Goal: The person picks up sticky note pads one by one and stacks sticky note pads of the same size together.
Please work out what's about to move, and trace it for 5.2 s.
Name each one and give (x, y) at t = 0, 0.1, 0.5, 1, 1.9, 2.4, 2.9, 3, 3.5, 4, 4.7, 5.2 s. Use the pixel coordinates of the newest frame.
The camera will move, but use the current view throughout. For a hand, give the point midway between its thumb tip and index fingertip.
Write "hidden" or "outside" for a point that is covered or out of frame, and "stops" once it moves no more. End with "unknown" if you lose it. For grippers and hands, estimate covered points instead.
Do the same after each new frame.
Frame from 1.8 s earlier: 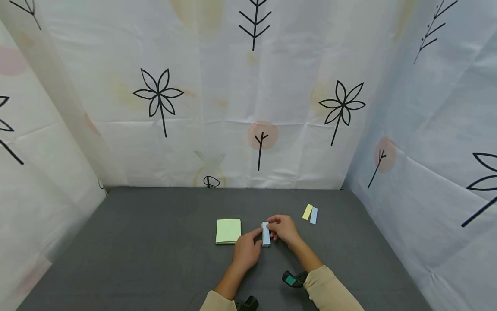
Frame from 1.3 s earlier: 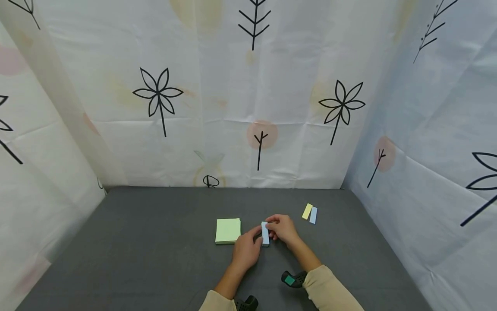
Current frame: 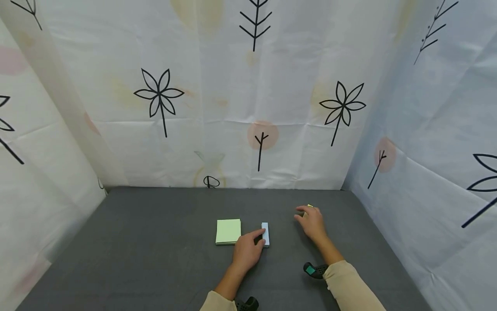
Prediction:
narrow yellow sticky note pad: (310, 206) (310, 206) (307, 213) (301, 216) (288, 221) (288, 220) (288, 219) (288, 219) (289, 220) (288, 220) (287, 221) (284, 224)
right hand: (295, 214) (298, 214) (302, 215) (296, 218) (283, 224) (286, 227) (286, 228) (286, 227) (287, 226) (288, 217) (289, 217) (284, 217)

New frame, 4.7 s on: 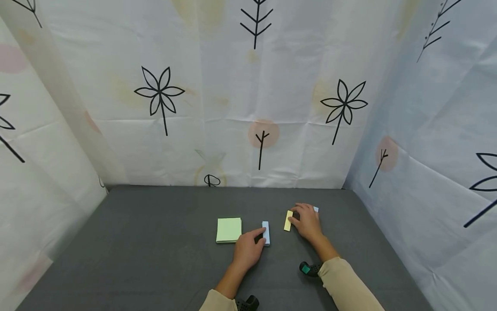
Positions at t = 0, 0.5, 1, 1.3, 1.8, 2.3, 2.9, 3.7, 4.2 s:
narrow yellow sticky note pad: (288, 220) (285, 223) (274, 226) (270, 228) (268, 230) stops
right hand: (290, 215) (285, 216) (272, 219) (268, 221) (267, 223) (265, 223) (265, 224) (266, 222) (292, 214)

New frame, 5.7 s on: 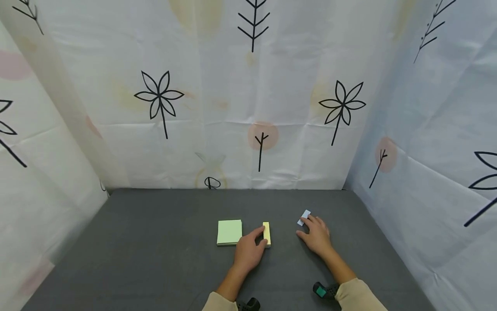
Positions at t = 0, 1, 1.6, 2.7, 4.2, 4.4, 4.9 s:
narrow light blue sticky note pad: (304, 218) (302, 217) (302, 218) (299, 220) (273, 230) stops
right hand: (299, 226) (299, 225) (300, 223) (303, 216) (272, 220) (269, 222) (268, 222)

